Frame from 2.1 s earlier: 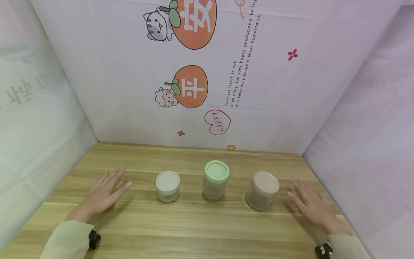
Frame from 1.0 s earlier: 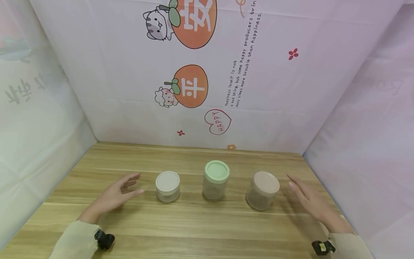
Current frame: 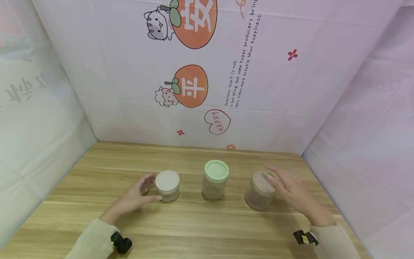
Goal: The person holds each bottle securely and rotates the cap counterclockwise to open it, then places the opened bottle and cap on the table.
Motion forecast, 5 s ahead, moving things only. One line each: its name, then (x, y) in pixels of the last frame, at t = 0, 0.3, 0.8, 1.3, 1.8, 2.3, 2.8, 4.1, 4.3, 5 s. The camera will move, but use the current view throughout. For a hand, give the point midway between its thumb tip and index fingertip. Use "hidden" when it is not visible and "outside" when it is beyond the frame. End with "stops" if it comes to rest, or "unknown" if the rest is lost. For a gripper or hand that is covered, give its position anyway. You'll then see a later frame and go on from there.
left hand: (161, 185) (166, 186) (171, 185) stops
right hand: (272, 171) (262, 170) (246, 168) (224, 170) (200, 175) (178, 184) (171, 182) (169, 180) (170, 180) (166, 182)

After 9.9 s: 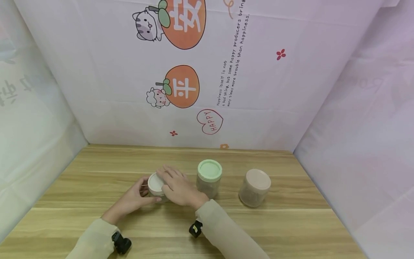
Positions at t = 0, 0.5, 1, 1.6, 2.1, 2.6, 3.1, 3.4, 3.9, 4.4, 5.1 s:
right hand: (164, 177) (160, 180) (162, 181) (162, 181) (161, 182) (158, 182) (158, 181) (157, 181) (156, 178) (154, 178) (159, 184)

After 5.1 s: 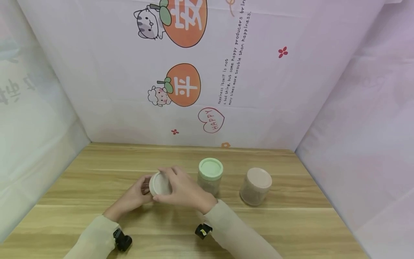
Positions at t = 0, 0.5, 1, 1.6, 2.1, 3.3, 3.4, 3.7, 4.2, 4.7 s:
cream white jar lid: (160, 185) (160, 191) (166, 203) (166, 216) (164, 222) (160, 224) stops
left hand: (161, 186) (161, 185) (162, 185) (162, 186) (162, 186) (162, 185) (161, 184) (161, 182) (167, 174) (184, 172)
right hand: (160, 182) (160, 190) (165, 200) (167, 213) (166, 223) (167, 222) (168, 220) (173, 209) (187, 189) (205, 173)

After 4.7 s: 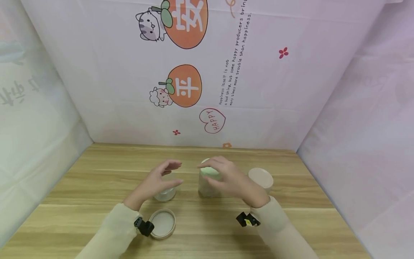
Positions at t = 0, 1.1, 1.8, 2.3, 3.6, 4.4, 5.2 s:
left hand: (186, 172) (215, 175) unknown
right hand: (206, 173) (215, 167) (214, 168) (216, 168) (214, 167) (213, 169) (212, 171)

